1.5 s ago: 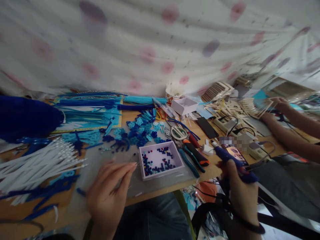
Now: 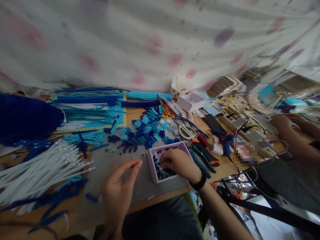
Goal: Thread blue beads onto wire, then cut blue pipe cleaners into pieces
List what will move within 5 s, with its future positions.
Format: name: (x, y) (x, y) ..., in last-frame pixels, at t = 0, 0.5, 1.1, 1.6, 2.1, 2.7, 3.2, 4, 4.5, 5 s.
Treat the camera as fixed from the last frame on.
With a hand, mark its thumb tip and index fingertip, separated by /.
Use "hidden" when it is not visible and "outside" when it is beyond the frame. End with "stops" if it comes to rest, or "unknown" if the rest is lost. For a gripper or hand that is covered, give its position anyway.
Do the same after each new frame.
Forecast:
thin wire strands: (142, 160) (146, 164) (166, 178) (187, 194) (199, 199) (202, 202) (200, 201) (195, 198) (187, 194) (183, 190)
dark blue bead: hidden hidden (200, 180) (221, 201) (225, 204) (226, 206) (220, 204) (213, 201) (202, 195) (196, 192)
left hand: (137, 164)/(137, 162) (143, 169)/(142, 167) (160, 180)/(163, 180) (176, 203)/(189, 204) (182, 209)/(200, 210) (187, 208)/(201, 208) (186, 206)/(199, 208) (182, 203)/(194, 204) (173, 197)/(188, 199) (171, 193)/(183, 193)
right hand: (162, 166)/(161, 167) (171, 163)/(172, 163) (199, 184)/(197, 178) (221, 205)/(218, 197) (225, 208)/(217, 201) (229, 213)/(220, 204) (222, 209)/(215, 201) (212, 205)/(209, 198) (198, 196)/(201, 195) (192, 193)/(196, 192)

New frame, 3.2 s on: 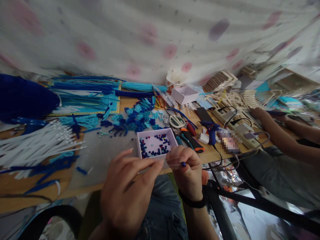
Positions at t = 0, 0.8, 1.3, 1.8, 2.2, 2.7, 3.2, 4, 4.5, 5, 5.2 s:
thin wire strands: (166, 161) (163, 159) (157, 157) (155, 156) (153, 154) (121, 142) (127, 146) (146, 153) (147, 155) stops
dark blue bead: (183, 165) (179, 164) (172, 161) (167, 159) (164, 155) (130, 139) (135, 142) (153, 147) (151, 147) (148, 147) hidden
left hand: (154, 164)/(164, 165) (152, 163)/(160, 163) (146, 161)/(157, 160) (145, 158)/(154, 158) (141, 156)/(152, 155) (117, 149)/(121, 145) (122, 152)/(125, 149) (142, 157)/(146, 155) (146, 159)/(144, 157) (144, 159)/(142, 156) (144, 159)/(140, 156)
right hand: (182, 166)/(180, 164) (177, 166)/(177, 163) (168, 162)/(171, 160) (165, 161)/(166, 158) (166, 160)/(168, 153) (139, 179)/(137, 175) (145, 170)/(145, 174) (154, 153)/(154, 152) (156, 153)/(153, 152) (155, 153)/(151, 153) (154, 153)/(150, 151)

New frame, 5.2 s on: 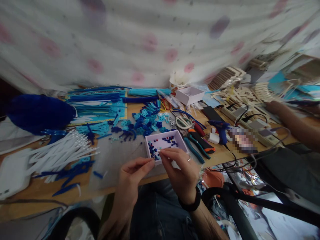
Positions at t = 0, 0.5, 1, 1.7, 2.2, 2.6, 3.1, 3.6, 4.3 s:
thin wire strands: (155, 159) (156, 161) (150, 156) (136, 158) (132, 155) (138, 156) (157, 164) (161, 167) (139, 154)
left hand: (154, 162)/(150, 159) (154, 164)/(153, 162) (149, 158)/(146, 154) (135, 154)/(130, 153) (130, 151)/(124, 150) (138, 152)/(133, 150) (156, 162)/(152, 160) (162, 166)/(157, 164) (139, 152)/(135, 151)
right hand: (163, 156)/(159, 154) (168, 154)/(164, 154) (197, 154)/(195, 155) (185, 166)/(181, 165) unknown

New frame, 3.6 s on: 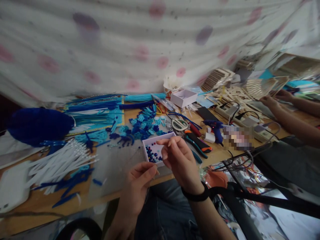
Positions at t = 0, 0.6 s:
thin wire strands: (157, 168) (135, 157)
left hand: (156, 167)/(153, 166) (135, 155)/(131, 155)
right hand: (171, 141)/(169, 148) (193, 153)/(192, 152)

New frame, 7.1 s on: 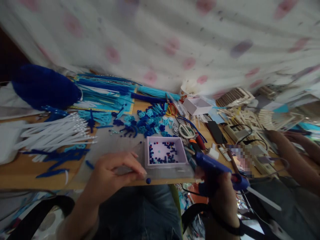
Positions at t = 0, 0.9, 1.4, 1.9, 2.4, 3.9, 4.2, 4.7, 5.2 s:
blue hot glue gun: (218, 172) (222, 146) stops
thin wire strands: (143, 175) (143, 148) (139, 152) (146, 157) (159, 164) (172, 169) (171, 168) (168, 167) (163, 164)
dark blue bead: (149, 181) (139, 139) (135, 142) (143, 146) hidden (171, 157) (170, 156) (167, 155) (157, 151)
light turquoise bead: hidden hidden hidden hidden (188, 156) (187, 161) (184, 161) (179, 161) (173, 158)
left hand: (142, 172)/(141, 174) (139, 148)/(133, 147) (137, 150)/(131, 150) (145, 155)/(138, 154) (159, 162)/(152, 161) (168, 169)/(164, 171) (167, 168)/(163, 169) (164, 166)/(160, 169) (160, 163)/(153, 163)
right hand: (217, 169)/(203, 173) (184, 152)/(186, 153) (159, 151)/(159, 153) (164, 153)/(161, 153) (187, 156)/(184, 155) (189, 161)/(183, 161) (188, 160)/(181, 160) (182, 160)/(176, 159) (181, 154)/(173, 154)

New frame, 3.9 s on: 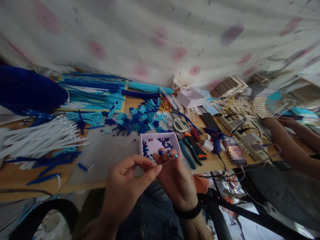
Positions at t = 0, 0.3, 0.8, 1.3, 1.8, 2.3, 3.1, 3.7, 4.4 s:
thin wire strands: (162, 165) (161, 164) (158, 163) (154, 160) (143, 155) (152, 161) (154, 157) (151, 160) (91, 156)
dark blue bead: (161, 153) (160, 152) (157, 150) (147, 148) (134, 136) (143, 143) (147, 145) (143, 138) hidden
light turquoise bead: (176, 155) (174, 156) (169, 156) (164, 153) (161, 150) (158, 146) (156, 145) (149, 140) hidden
left hand: (158, 165)/(154, 167) (157, 164)/(153, 165) (154, 162)/(150, 165) (151, 160)/(144, 160) (142, 152)/(139, 152) (153, 160)/(145, 159) (155, 158)/(150, 156) (152, 156)/(146, 156) (93, 144)/(85, 144)
right hand: (179, 155)/(173, 155) (177, 154)/(171, 155) (171, 154)/(166, 154) (171, 149)/(164, 149) (148, 156)/(149, 153) (161, 149)/(157, 148) (157, 157)/(155, 157) (145, 175)/(140, 174) (110, 176)/(108, 174)

